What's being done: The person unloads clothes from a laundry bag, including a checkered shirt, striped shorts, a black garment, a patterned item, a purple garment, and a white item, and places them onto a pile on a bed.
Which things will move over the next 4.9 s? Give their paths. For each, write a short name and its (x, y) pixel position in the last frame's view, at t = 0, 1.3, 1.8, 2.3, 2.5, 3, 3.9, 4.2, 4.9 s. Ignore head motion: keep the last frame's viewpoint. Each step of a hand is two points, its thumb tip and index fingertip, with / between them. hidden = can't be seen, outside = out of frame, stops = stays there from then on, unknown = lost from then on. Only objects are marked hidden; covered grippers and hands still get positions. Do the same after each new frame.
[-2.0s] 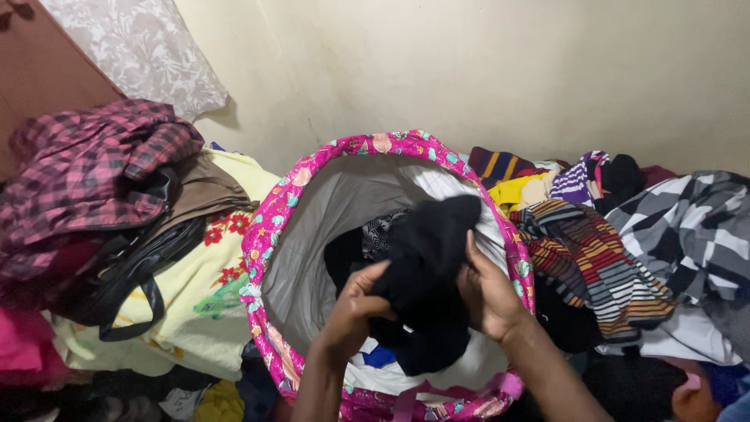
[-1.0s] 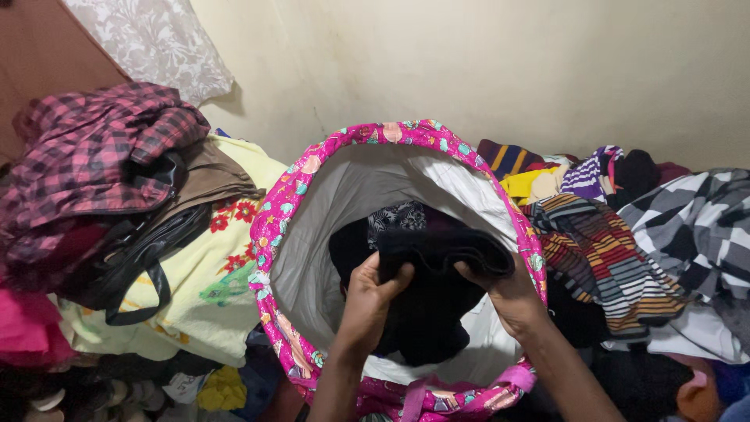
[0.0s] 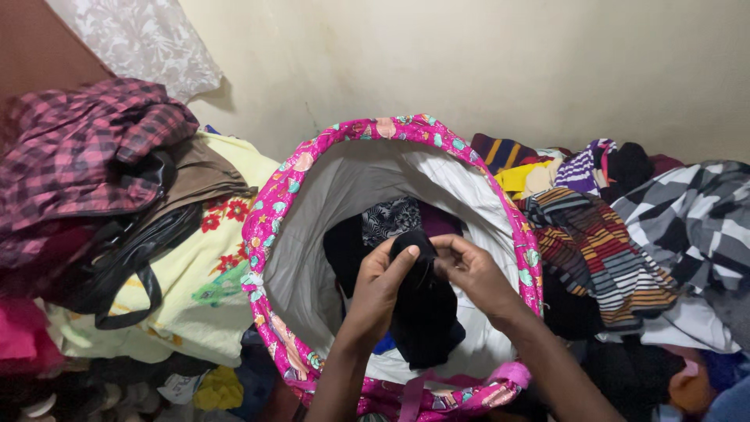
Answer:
black underwear with white label: (422, 299) (413, 285) (407, 261) (422, 263) (415, 272) (403, 219) (515, 279) (681, 295) outside
left hand: (414, 248)/(425, 248) (328, 248)/(331, 224) (284, 224)/(287, 196) (384, 246)/(398, 193) (397, 222)/(397, 189) (370, 171)/(373, 130) (494, 331)/(510, 287) (517, 321)/(526, 283) (592, 331)/(600, 311)
right hand: (434, 266)/(423, 250) (519, 239)/(497, 219) (550, 203)/(525, 180) (446, 225)/(430, 188) (430, 254)/(438, 167) (404, 323)/(399, 295) (495, 270)/(473, 270) (689, 288)/(648, 267) outside

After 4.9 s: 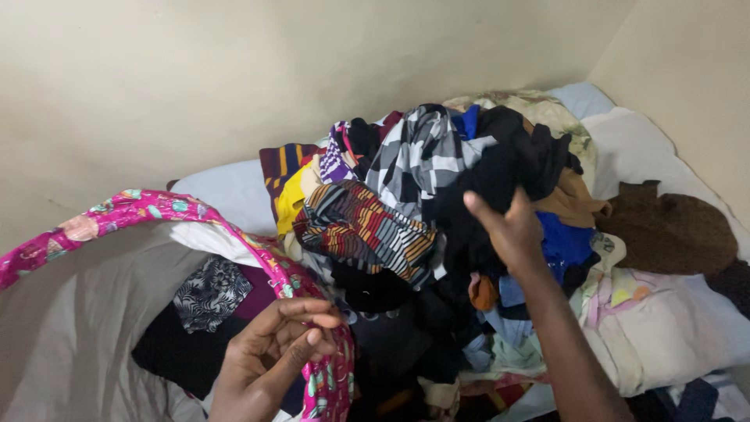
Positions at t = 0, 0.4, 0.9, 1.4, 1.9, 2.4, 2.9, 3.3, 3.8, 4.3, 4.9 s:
black underwear with white label: (478, 211) (502, 170) (454, 203) stops
black-and-white leaf-patterned garment: (212, 293) (212, 293) (212, 293) (212, 293) (212, 293) (212, 293) (189, 289) (117, 360) (150, 387) (153, 408) (135, 393)
left hand: (313, 335)/(322, 306) (281, 346)/(287, 321) (168, 369)/(178, 349) outside/(78, 405) (87, 400)/(96, 382) (163, 415)/(165, 387) (130, 409)/(129, 383) (106, 394)/(64, 369) (140, 402)/(131, 384) (83, 387)/(107, 392) (71, 388)/(74, 401)
right hand: (470, 201)/(489, 182) (485, 196)/(512, 168) (433, 207)/(432, 187) (171, 327)/(164, 305) (254, 317)/(250, 311) (254, 316)/(243, 309) (205, 283)/(206, 278) (140, 306)/(135, 305) (153, 307)/(148, 304) (162, 303)/(149, 298) (166, 298)/(153, 289)

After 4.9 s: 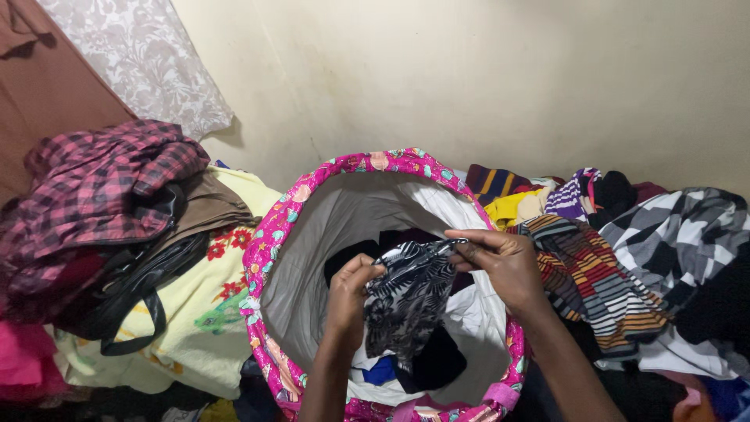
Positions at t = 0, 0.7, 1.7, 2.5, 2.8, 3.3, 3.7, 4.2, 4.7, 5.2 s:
black-and-white leaf-patterned garment: (409, 295) (425, 316) (419, 238) (410, 295) (406, 305) (419, 309) (419, 315) (404, 320) (377, 276) (385, 265)
left hand: (378, 267)/(376, 276) (417, 290)/(407, 271) (376, 250)/(391, 261) (391, 279)/(398, 262) (380, 274)/(396, 265) (395, 281)/(401, 284) (400, 282)/(410, 283) (400, 279)/(405, 278) (300, 231)/(308, 221) (289, 227)/(291, 216)
right hand: (461, 244)/(451, 234) (450, 248)/(440, 246) (423, 264)/(419, 240) (432, 253)/(430, 242) (419, 265)/(413, 261) (427, 261)/(420, 258) (426, 266)/(421, 266) (409, 275)/(409, 269) (454, 283)/(445, 270) (469, 236)/(456, 221)

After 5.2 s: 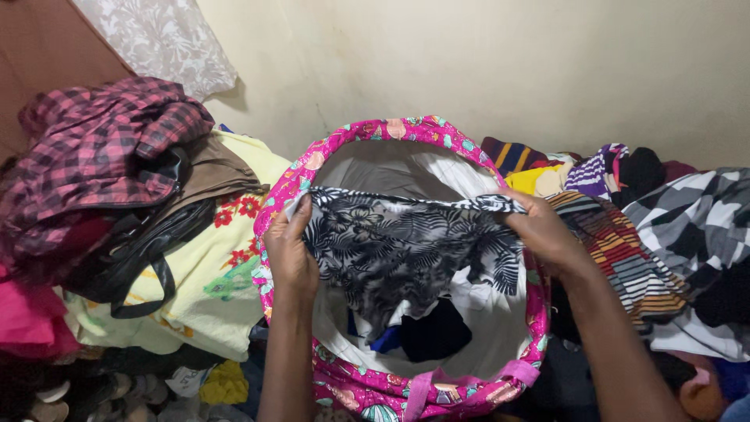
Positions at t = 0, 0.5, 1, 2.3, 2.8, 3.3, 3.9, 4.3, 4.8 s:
black-and-white leaf-patterned garment: (404, 246) (413, 248) (436, 279) (413, 243) (527, 257) outside (744, 251) stops
left hand: (305, 203)/(307, 192) (302, 200)/(305, 189) (426, 254)/(422, 244) (301, 187)/(322, 165) (534, 317)/(537, 289) (551, 307)/(552, 288) (505, 292)/(507, 282) (434, 278)/(437, 269) (356, 261)/(361, 254)
right hand: (495, 219)/(481, 202) (520, 220)/(506, 202) (445, 247)/(426, 232) (496, 239)/(452, 245) (570, 285)/(559, 274) outside (658, 299)/(681, 270) (615, 261)/(620, 236) (482, 227)/(478, 208)

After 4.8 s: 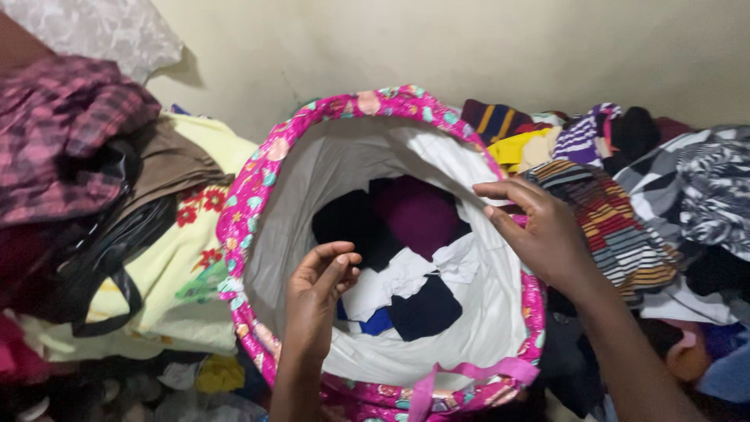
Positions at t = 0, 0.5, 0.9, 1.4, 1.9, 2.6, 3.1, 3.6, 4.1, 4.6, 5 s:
black shorts with wide ribbed waistband: (355, 227) (355, 227) (355, 227) (355, 227) (355, 227) (354, 213) (378, 232) (399, 280) (413, 301) (384, 287) (372, 283)
left hand: (343, 257)/(348, 248) (327, 266)/(332, 258) (351, 257)/(350, 249) (360, 254)/(362, 252) (332, 247)/(329, 236) (371, 266)/(372, 263) (399, 253)/(385, 232) (395, 206)/(410, 198) (352, 208)/(367, 201) (303, 198)/(322, 180) (247, 201)/(269, 182)
right hand: (486, 212)/(480, 190) (398, 235)/(387, 207) (418, 248)/(411, 242) (401, 270)/(399, 263) (397, 250)/(399, 243) (398, 235)/(395, 232) (396, 210)/(393, 208) (458, 193)/(450, 181) (492, 209)/(492, 188) (427, 299)/(421, 274) (445, 225)/(439, 214)

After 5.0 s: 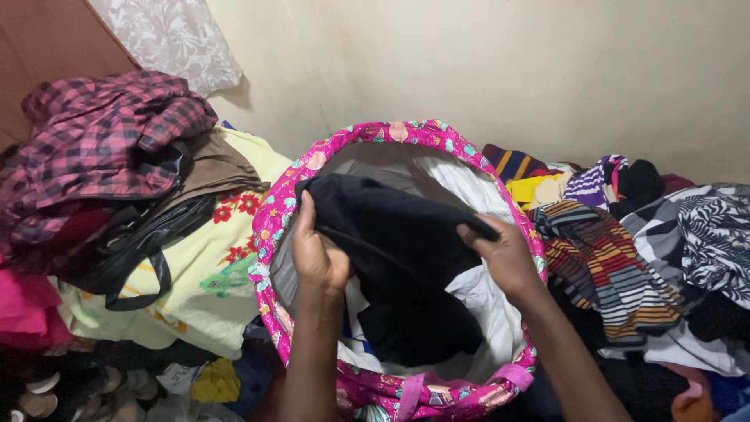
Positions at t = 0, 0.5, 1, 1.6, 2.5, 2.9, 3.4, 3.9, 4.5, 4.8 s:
black shorts with wide ribbed waistband: (401, 258) (414, 271) (396, 271) (420, 275) (448, 277) (447, 296) (436, 279) (447, 297) (415, 280) (424, 261)
left hand: (304, 194)/(323, 181) (382, 238)/(372, 208) (393, 246)/(365, 190) (378, 235)/(360, 195) (457, 294)/(441, 306) (397, 219)/(403, 232) (345, 207)/(361, 209) (444, 306)/(435, 273) (399, 225)/(398, 215) (397, 228)/(388, 208)
right hand: (459, 232)/(455, 224) (473, 212)/(472, 189) (444, 264)/(455, 253) (454, 249)/(462, 255) (482, 206)/(473, 207) (466, 248)/(458, 220) (477, 271)/(464, 252) (466, 239)/(457, 230) (441, 281)/(433, 274) (487, 234)/(475, 219)

